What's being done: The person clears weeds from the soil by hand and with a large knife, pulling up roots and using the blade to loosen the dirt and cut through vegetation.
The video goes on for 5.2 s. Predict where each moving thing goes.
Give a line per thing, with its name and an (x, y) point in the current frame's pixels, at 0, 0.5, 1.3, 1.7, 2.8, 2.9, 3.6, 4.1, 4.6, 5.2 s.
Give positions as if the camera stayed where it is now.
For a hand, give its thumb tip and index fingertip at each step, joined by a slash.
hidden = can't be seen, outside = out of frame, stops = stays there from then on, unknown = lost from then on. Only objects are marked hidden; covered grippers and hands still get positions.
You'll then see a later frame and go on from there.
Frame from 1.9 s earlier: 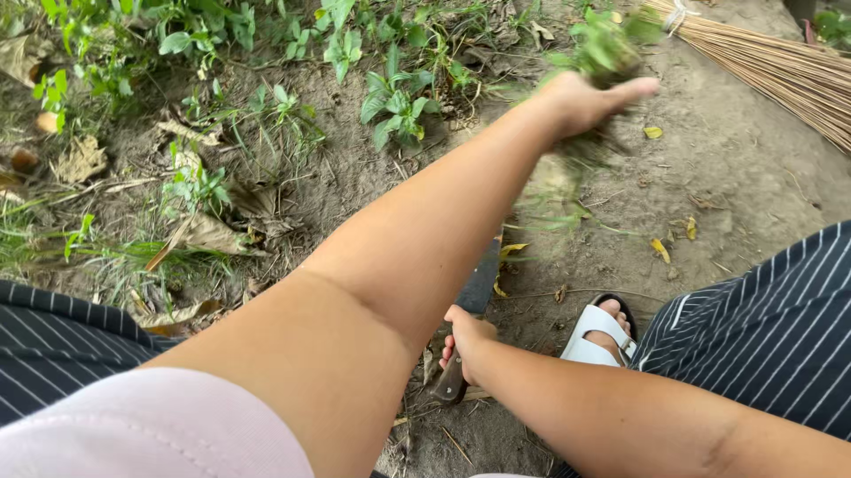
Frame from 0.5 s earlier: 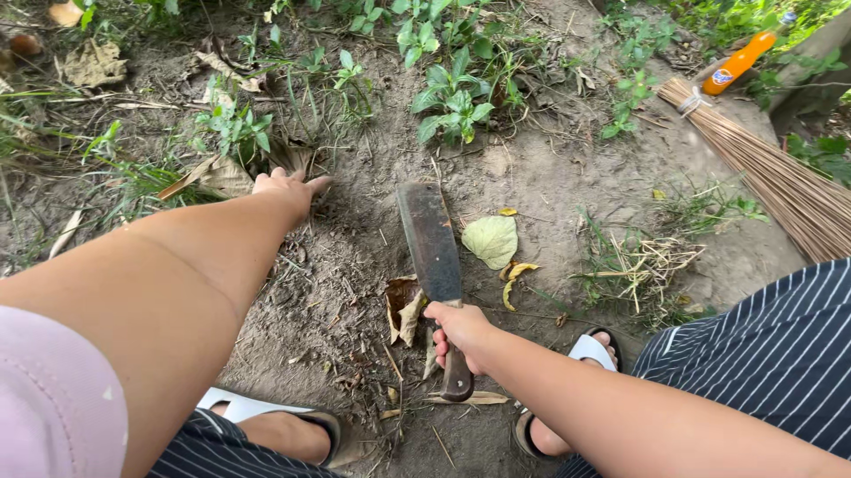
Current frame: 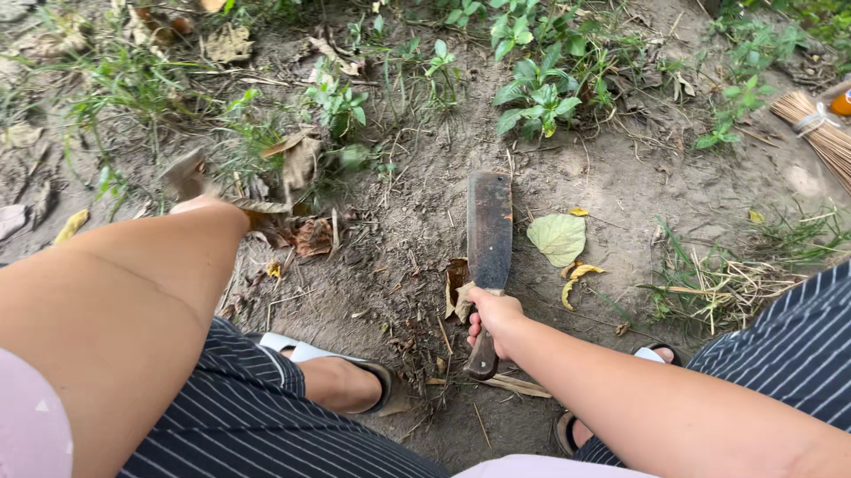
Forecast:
large knife with wooden handle: (488, 266) (452, 246) (457, 257) (490, 226) (484, 242) (476, 246) (475, 236) (443, 220) (440, 222) (491, 208)
small weed sprig with roots: (386, 166) (386, 166) (371, 150) (373, 156) (383, 132) (398, 116) (388, 127) (382, 122) (384, 131) (278, 154)
left hand: (234, 204)/(233, 187) (326, 203)/(327, 186) (367, 177)/(362, 176) (365, 183)/(365, 180) (381, 157)/(382, 141) (385, 154)/(390, 139) (372, 155)/(376, 147) (376, 157)/(375, 152) (370, 143)/(369, 143) (275, 184)/(271, 191)
right hand: (467, 294)/(469, 304) (445, 279)/(455, 276) (458, 293)/(469, 298) (474, 265)/(482, 268) (479, 280)/(488, 286) (471, 285)/(481, 291) (471, 279)/(477, 281) (449, 260)/(459, 256) (447, 267)/(457, 261) (469, 243)/(476, 245)

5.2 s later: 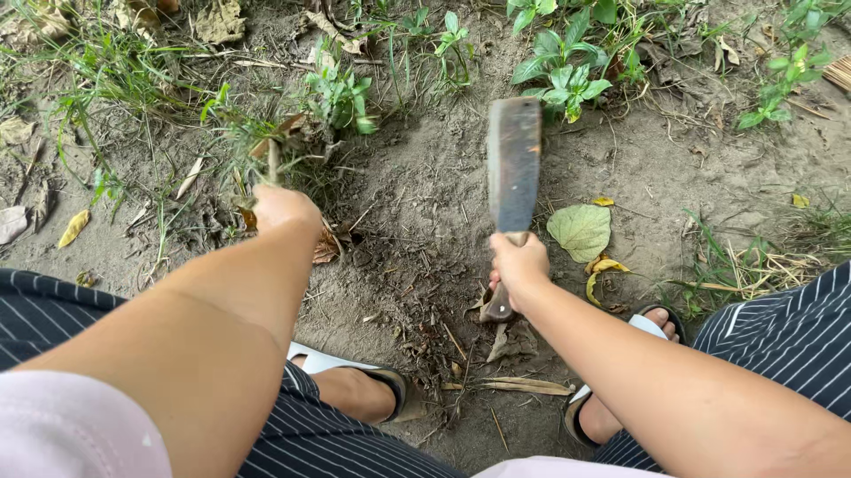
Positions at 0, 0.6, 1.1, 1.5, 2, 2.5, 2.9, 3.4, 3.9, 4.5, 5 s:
large knife with wooden handle: (512, 206) (432, 243) (491, 189) (422, 256) (430, 257) (482, 228) (495, 227) (499, 225) (502, 221) (500, 224) (505, 233)
small weed sprig with roots: (279, 159) (342, 167) (331, 183) (304, 175) (308, 176) (255, 125) (209, 39) (370, 138) (355, 143) (305, 169) (335, 164)
large curled dry leaf: (297, 151) (291, 156) (281, 165) (283, 159) (278, 170) (269, 178) (260, 185) (249, 194) stops
left hand: (278, 188)/(275, 196) (331, 184)/(330, 183) (318, 203)/(315, 194) (292, 198)/(285, 192) (297, 200)/(300, 197) (248, 139)/(233, 127) (200, 47)/(199, 49) (380, 166)/(378, 163) (348, 171)/(358, 167) (297, 187)/(288, 182) (354, 187)/(342, 189)
right hand: (488, 244)/(496, 246) (441, 285)/(451, 280) (465, 240)/(479, 240) (436, 300)/(448, 294) (444, 291)/(451, 284) (468, 263)/(473, 261) (479, 259)/(483, 261) (486, 261)/(489, 262) (487, 260)/(493, 263) (487, 262)/(490, 263) (491, 268)/(496, 270)

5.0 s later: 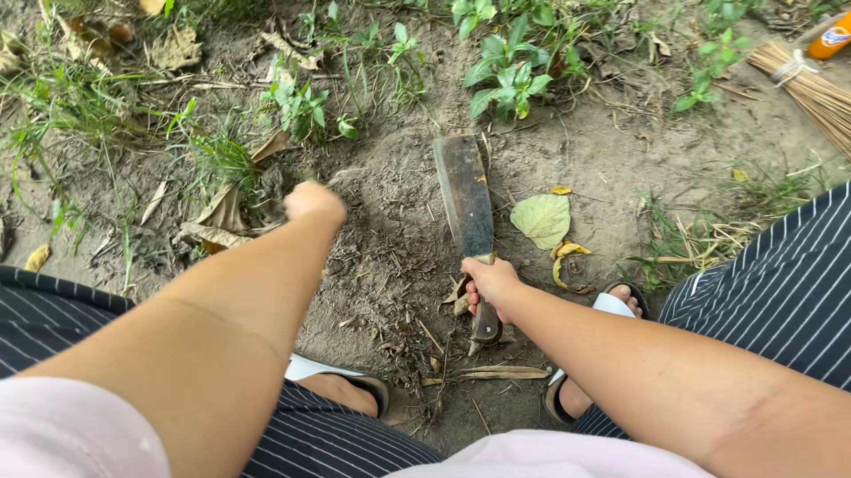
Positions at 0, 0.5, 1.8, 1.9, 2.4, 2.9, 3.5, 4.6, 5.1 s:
large knife with wooden handle: (473, 232) (475, 193) (417, 221) (410, 227) (379, 229) (411, 196) (374, 253) (440, 149) (409, 177)
small weed sprig with roots: (303, 181) (732, 183) hidden hidden hidden hidden hidden hidden hidden
leafy green weed clump: (298, 104) (298, 104) (274, 110) (268, 120) (285, 145) (299, 155) (304, 166) (281, 144) (269, 150)
left hand: (324, 202)/(312, 205) (741, 200)/(712, 194) (334, 160)/(318, 130) (326, 164)/(299, 141) (294, 187)/(287, 178) (290, 188)/(286, 183) (288, 203)/(291, 201) (282, 207)/(293, 189) (266, 218)/(291, 189)
right hand: (463, 268)/(468, 270) (482, 269)/(480, 279) (412, 261)/(423, 262) (409, 266)/(421, 269) (377, 264)/(388, 265) (405, 241)/(413, 239) (381, 294)/(394, 289) (406, 192)/(419, 194) (393, 213)/(403, 213)

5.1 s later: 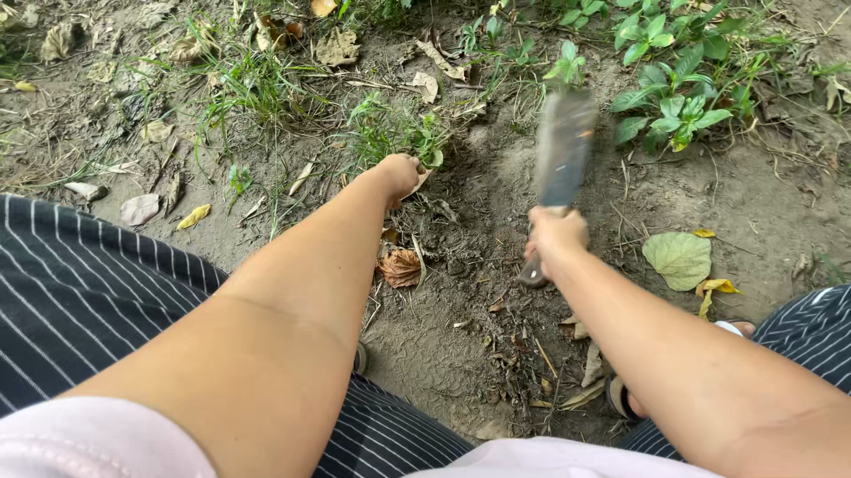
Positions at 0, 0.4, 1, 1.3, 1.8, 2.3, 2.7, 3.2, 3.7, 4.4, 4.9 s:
large knife with wooden handle: (558, 186) (518, 195) (579, 223) (582, 187) (528, 202) (495, 220) (556, 224) (576, 205) (584, 201) (586, 225) (564, 224)
leafy green weed clump: (419, 138) (440, 150) (333, 139) (242, 156) (363, 134) (399, 144) (428, 173) (478, 133) (475, 124) (480, 148) (456, 153)
left hand: (393, 201)/(420, 178) (422, 213)/(427, 206) (285, 162)/(300, 165) (250, 162)/(261, 158) (349, 141)/(356, 150) (398, 173)/(388, 174) (459, 220)/(447, 201) (463, 138)/(472, 118) (446, 150)/(438, 147) (464, 168)/(448, 159) (456, 196)/(451, 193)
right hand: (533, 218)/(542, 221) (525, 232)/(526, 226) (552, 250)/(556, 251) (545, 214)/(553, 214) (513, 235)/(519, 230) (497, 260)/(503, 255) (525, 256)/(529, 260) (530, 253)/(540, 260) (538, 257)/(544, 262) (554, 263)/(583, 261) (492, 176)/(491, 178)

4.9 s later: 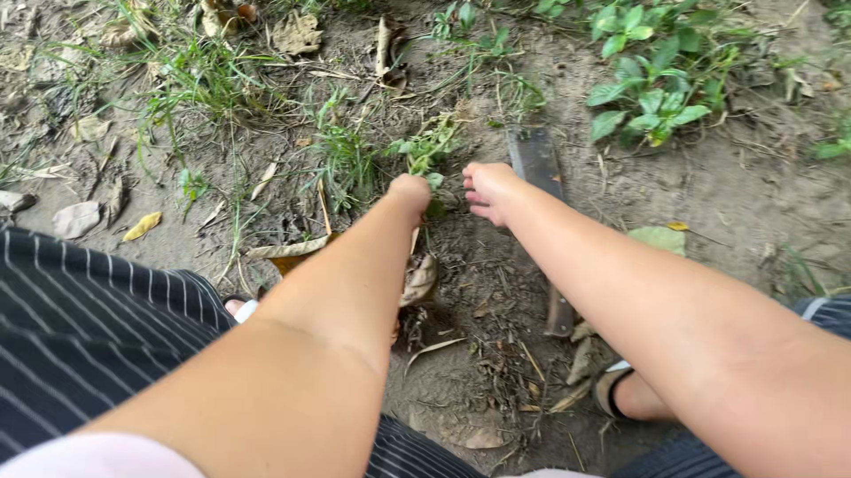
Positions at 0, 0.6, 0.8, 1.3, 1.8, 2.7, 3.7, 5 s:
large knife with wooden handle: (543, 179) (543, 179) (543, 179) (543, 179) (543, 179) (587, 241) (526, 268) (521, 219)
leafy green weed clump: (425, 149) (443, 129) (442, 131) (530, 183) (614, 192) hidden hidden hidden
green grass tuft: (346, 157) (346, 157) (346, 157) (346, 157) (346, 157) (346, 157) (346, 157) (317, 151)
left hand: (428, 194)/(422, 191) (441, 180)/(437, 174) (448, 176)/(441, 172) (525, 220)/(519, 225) (598, 237)/(574, 224) (364, 182)/(375, 156) (415, 181)/(430, 156) (353, 171)/(358, 145)
right hand: (464, 173)/(463, 175) (445, 144)/(436, 147) (450, 143)/(442, 148) (541, 188)/(527, 189) (645, 182)/(636, 183) (544, 282)/(576, 259) (491, 288)/(507, 288) (490, 247)/(498, 245)

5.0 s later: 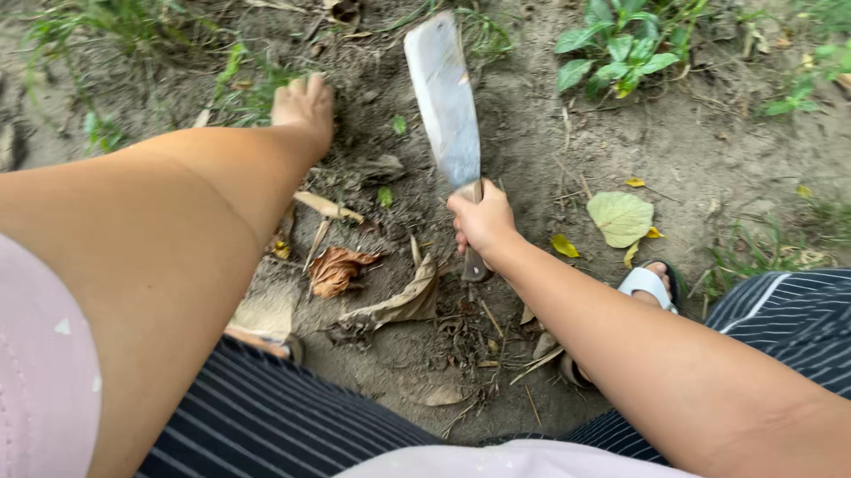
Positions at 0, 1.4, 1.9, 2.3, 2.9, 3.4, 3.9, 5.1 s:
large knife with wooden handle: (456, 149) (381, 204) (488, 182) (493, 222) (500, 145) (611, 130) (628, 78) (515, 164)
green grass tuft: (266, 96) (259, 153) (170, 112) (401, 111) (789, 266) stops
small wispy grass tuft: (487, 37) (487, 37) (487, 37) (487, 37) (487, 37) (487, 37) (490, 44) (498, 84)
left hand: (310, 121)/(315, 92) (246, 201)/(243, 183) (197, 147)/(184, 142) (393, 132)/(385, 121) (748, 181)/(715, 145) (488, 111)/(498, 93) (476, 75)/(477, 55) (493, 92)/(483, 104)
right hand: (450, 201)/(458, 198) (398, 247)/(402, 244) (456, 216)/(460, 214) (456, 260)/(461, 259) (471, 255)/(473, 263) (511, 207)/(517, 213) (523, 191)/(529, 194) (461, 236)/(465, 238)

